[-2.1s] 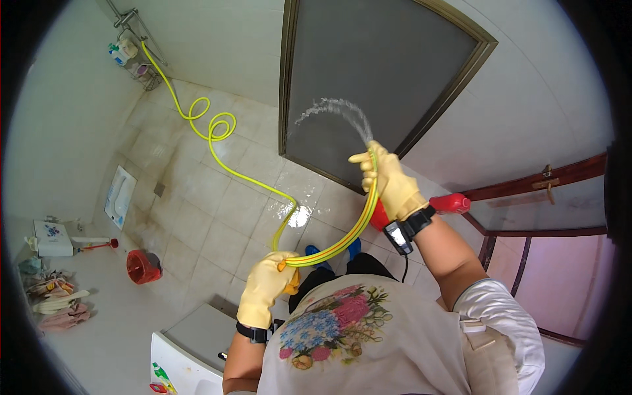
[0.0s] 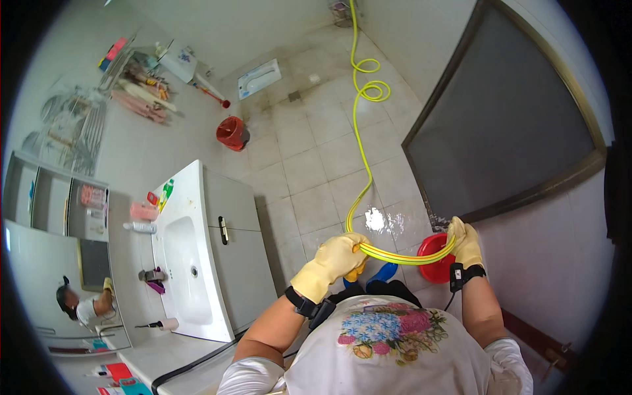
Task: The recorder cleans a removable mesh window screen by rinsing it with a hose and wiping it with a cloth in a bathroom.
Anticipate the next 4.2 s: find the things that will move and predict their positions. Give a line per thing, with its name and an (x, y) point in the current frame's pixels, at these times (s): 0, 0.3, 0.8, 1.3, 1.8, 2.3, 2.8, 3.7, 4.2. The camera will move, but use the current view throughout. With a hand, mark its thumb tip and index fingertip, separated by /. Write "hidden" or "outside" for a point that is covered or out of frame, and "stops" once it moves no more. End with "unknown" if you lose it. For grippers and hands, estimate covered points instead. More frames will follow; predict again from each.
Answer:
yellow-green water hose: (368, 173) (346, 179) (380, 169) (417, 165) (444, 174) (432, 180) (435, 184) (442, 190) (487, 158)
orange cleaning cloth: (355, 271) (355, 274) (361, 261) (381, 240) (408, 240) (411, 239) (377, 235) (385, 233) (394, 235)
left hand: (366, 253)/(372, 251) (361, 251)/(366, 246) (370, 240)/(373, 235) (387, 230)/(390, 225) (417, 232)/(419, 227) (403, 235)/(405, 235) (374, 227)/(375, 226) (379, 224)/(379, 223) (391, 209)/(394, 209)
right hand: (467, 225)/(459, 219) (469, 223)/(458, 216) (473, 234)/(463, 224) (461, 260)/(460, 258) (435, 250)/(429, 249) (425, 256)/(423, 254) (435, 263)/(435, 263) (444, 267)/(436, 266) (481, 249)/(481, 243)

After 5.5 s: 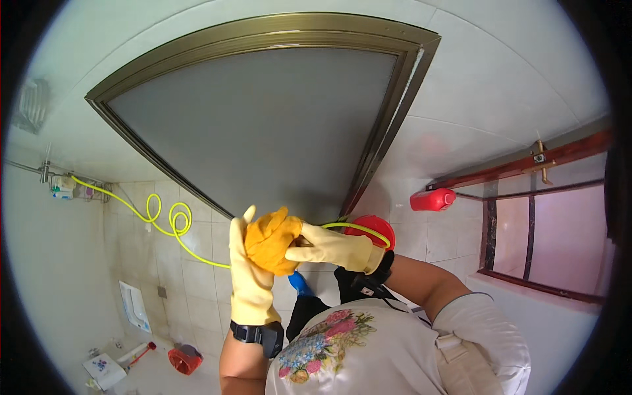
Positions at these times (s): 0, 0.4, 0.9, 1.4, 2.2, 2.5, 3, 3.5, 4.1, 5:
orange cleaning cloth: (272, 242) (292, 232) (277, 242) (284, 121) (291, 146) (292, 120) (268, 164) (314, 128) (303, 142) (251, 176)
left hand: (234, 224)/(255, 210) (268, 233)/(269, 215) (255, 232)/(256, 217) (301, 126)/(288, 127) (290, 153)/(291, 157) (289, 103)/(274, 96) (231, 139)/(223, 133) (287, 117)/(292, 110) (353, 92)/(357, 77) (232, 158)/(236, 142)
right hand: (292, 255)/(273, 229) (302, 237)/(297, 234) (387, 131)/(395, 123) (380, 93)/(378, 86) (383, 94)/(379, 85) (382, 94)/(382, 85) (384, 96)/(386, 86) (387, 97)/(388, 84) (383, 98)/(380, 85) (301, 195)/(294, 181)

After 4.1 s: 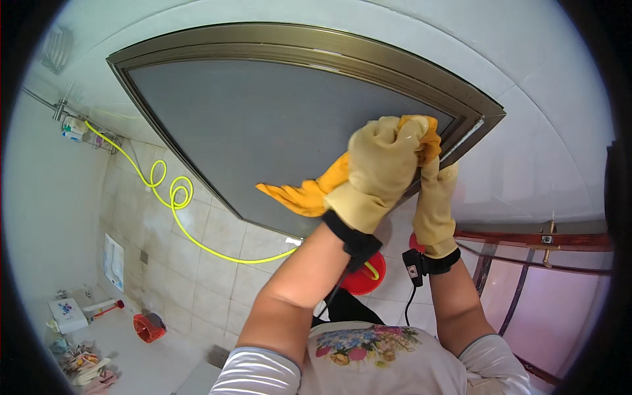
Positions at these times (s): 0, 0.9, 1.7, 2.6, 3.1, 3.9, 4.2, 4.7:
orange cleaning cloth: (338, 173) (272, 189) (279, 221) (354, 161) (186, 120) (273, 132) (389, 166) (336, 157)
left hand: (402, 136)/(412, 123) (259, 168)/(266, 150) (318, 221)/(311, 197) (379, 154)/(387, 128) (195, 108)/(192, 94) (270, 105)/(274, 109) (377, 170)/(376, 172) (323, 146)/(323, 142)
right hand: (429, 150)/(428, 132) (317, 219)/(313, 202) (276, 262)/(266, 242) (460, 141)/(454, 130) (447, 135)/(433, 123) (439, 137)/(433, 128) (444, 139)/(430, 124) (446, 138)/(430, 129)

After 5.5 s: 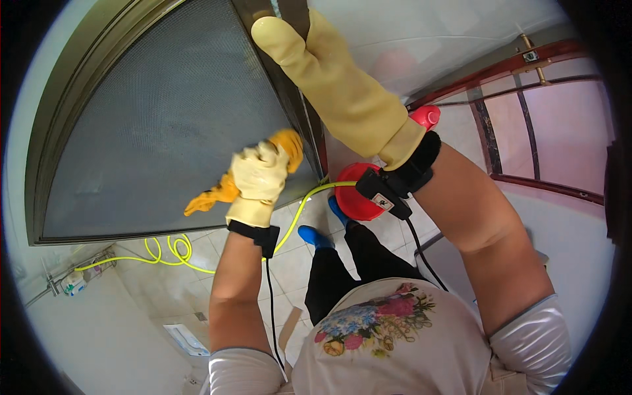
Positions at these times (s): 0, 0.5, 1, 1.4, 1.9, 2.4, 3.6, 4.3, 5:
orange cleaning cloth: (281, 153) (264, 128) (138, 205) (170, 127) (88, 184) (79, 209) (156, 206) (119, 169) (178, 184)
left hand: (275, 155)/(273, 151) (238, 124)/(239, 106) (79, 214)/(78, 205) (153, 133)/(151, 131) (86, 194)/(89, 193) (70, 220)/(71, 219) (172, 151)/(162, 146) (100, 181)/(101, 172) (130, 175)/(120, 156)
right hand: (256, 37)/(288, 53) (276, 37)/(289, 34) (302, 16)/(291, 21) (310, 16)/(308, 14) (327, 6)/(323, 6) (350, 4)/(348, 4) (326, 8)/(334, 9) (281, 17)/(273, 29) (268, 24)/(253, 31)

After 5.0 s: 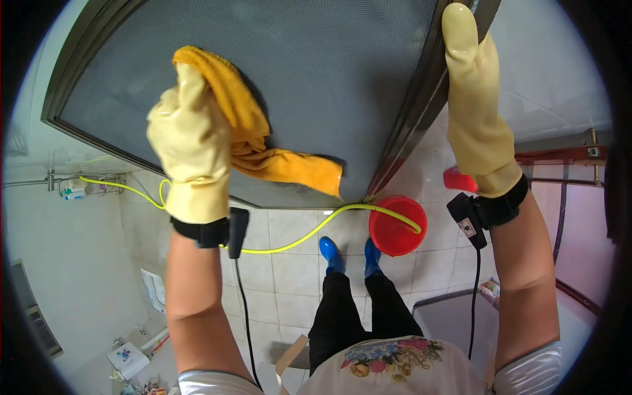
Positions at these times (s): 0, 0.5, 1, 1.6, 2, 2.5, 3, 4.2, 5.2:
orange cleaning cloth: (247, 128) (279, 159) (342, 118) (308, 176) (348, 194) (333, 185) (328, 207) (259, 191) (244, 185)
left hand: (194, 94)/(198, 64) (248, 144)/(258, 130) (329, 126)/(342, 110) (278, 135)/(286, 125) (347, 193)/(353, 184) (319, 163)/(318, 157) (322, 202)/(325, 199) (234, 193)/(237, 189) (237, 188)/(232, 184)
right hand: (464, 13)/(423, 12) (466, 20)/(428, 27) (423, 133)/(412, 137) (400, 158)/(389, 136) (405, 167)/(383, 145) (400, 182)/(383, 143) (394, 179)/(391, 150) (469, 117)/(470, 91) (459, 133)/(462, 103)

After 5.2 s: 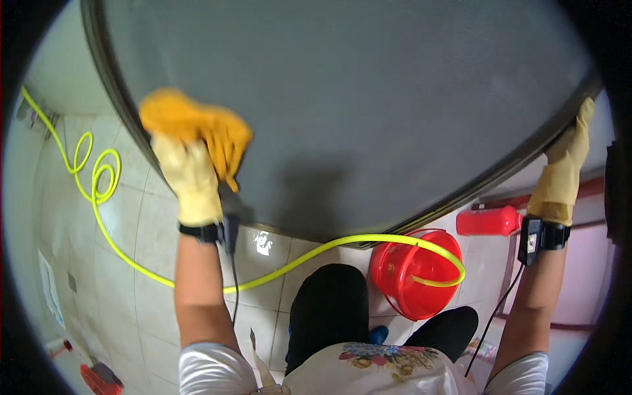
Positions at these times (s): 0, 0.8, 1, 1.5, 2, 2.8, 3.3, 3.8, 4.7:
yellow-green water hose: (252, 284) (252, 284) (252, 284) (252, 284) (252, 284) (252, 284) (252, 284) (310, 260) (322, 242)
orange cleaning cloth: (207, 126) (384, 164) (358, 198) (461, 161) (459, 147) (372, 218) (351, 224) (375, 231) (537, 163)
left hand: (191, 128)/(185, 116) (366, 160)/(381, 149) (343, 193)/(348, 186) (441, 152)/(456, 143) (453, 81)/(488, 75) (351, 203)/(358, 189) (331, 216)/(332, 189) (373, 211)/(353, 196) (529, 158)/(520, 167)
right hand: (590, 102)/(572, 88) (594, 100)/(566, 90) (590, 103)/(562, 88) (578, 133)/(550, 122) (571, 144)/(543, 132) (566, 171)/(545, 143) (432, 259)/(413, 261) (442, 273)/(433, 264) (520, 205)/(509, 209)

